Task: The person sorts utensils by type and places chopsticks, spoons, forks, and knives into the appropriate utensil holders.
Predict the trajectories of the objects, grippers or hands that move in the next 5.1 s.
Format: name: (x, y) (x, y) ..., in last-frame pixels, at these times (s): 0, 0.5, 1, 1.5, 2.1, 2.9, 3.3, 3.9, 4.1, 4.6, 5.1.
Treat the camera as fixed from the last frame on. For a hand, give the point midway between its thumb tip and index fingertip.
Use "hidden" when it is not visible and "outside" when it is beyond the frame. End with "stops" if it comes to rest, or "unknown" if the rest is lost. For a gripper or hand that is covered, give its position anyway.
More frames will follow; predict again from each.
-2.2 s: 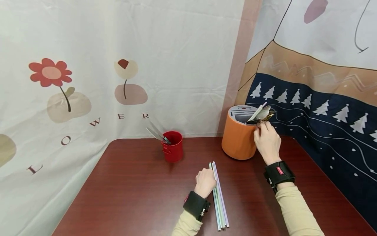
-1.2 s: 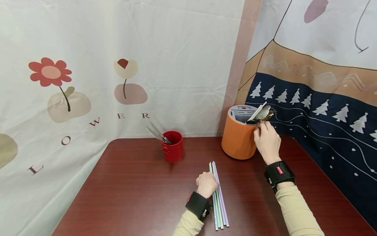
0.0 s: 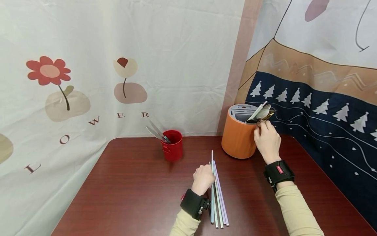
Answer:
light blue chopstick: (212, 187) (214, 162) (221, 149) (230, 119) (238, 107) (242, 109) (246, 110) (254, 114) (254, 114) hidden hidden
left hand: (212, 179) (216, 160) (224, 149) (234, 121) (241, 107) (245, 111) (248, 112) (242, 122) (237, 130) (220, 155) (212, 173)

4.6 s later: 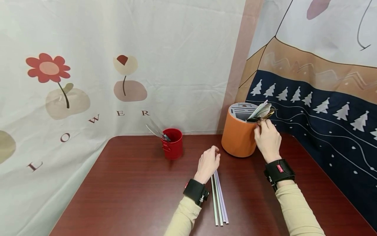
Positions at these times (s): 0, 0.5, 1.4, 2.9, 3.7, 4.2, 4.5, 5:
pale green chopstick: (213, 193) (213, 193) (213, 193) (219, 150) (239, 107) (242, 105) (243, 104) (248, 107)
left hand: (221, 154) (212, 172) (213, 179) (223, 146) (242, 106) (245, 102) (246, 105) (248, 110)

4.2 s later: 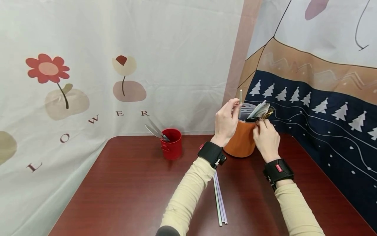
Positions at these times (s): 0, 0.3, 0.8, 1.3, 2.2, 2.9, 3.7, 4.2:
pale green chopstick: (240, 105) (242, 104) (247, 107) (252, 112) stops
pale green chopstick: (216, 193) (216, 193) (216, 193) (216, 193) (216, 193) (216, 193) (211, 174) (218, 138)
left hand: (243, 103) (244, 105) (247, 110) (234, 128) (215, 175) (216, 179) (213, 162) (219, 135)

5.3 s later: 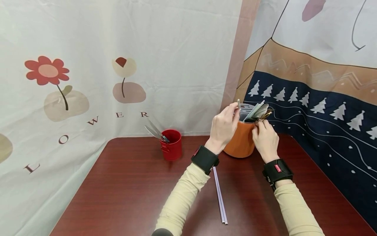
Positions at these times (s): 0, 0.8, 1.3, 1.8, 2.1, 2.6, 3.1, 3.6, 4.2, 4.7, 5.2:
pale green chopstick: (239, 110) (252, 110) stops
lavender chopstick: (218, 192) (218, 192) (218, 192) (218, 192) (218, 192) (218, 192) (216, 190) (215, 171) (224, 133) (232, 116) (237, 113)
left hand: (242, 108) (240, 116) (226, 142) (216, 165) (214, 176) (218, 178) (218, 175) (215, 160) (225, 130) (235, 112) (240, 111)

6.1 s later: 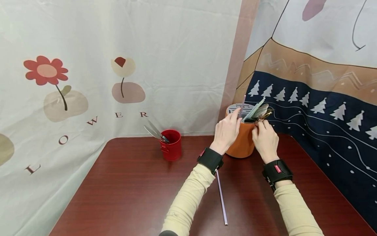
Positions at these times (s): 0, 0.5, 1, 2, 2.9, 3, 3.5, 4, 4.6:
lavender chopstick: (242, 108) (233, 103) stops
lavender chopstick: (221, 193) (221, 193) (221, 193) (220, 192) (225, 163) (226, 157) (233, 128) (235, 110) (240, 104)
left hand: (242, 113) (236, 130) (224, 159) (220, 181) (227, 155) (229, 152) (236, 126) (239, 110) (243, 104)

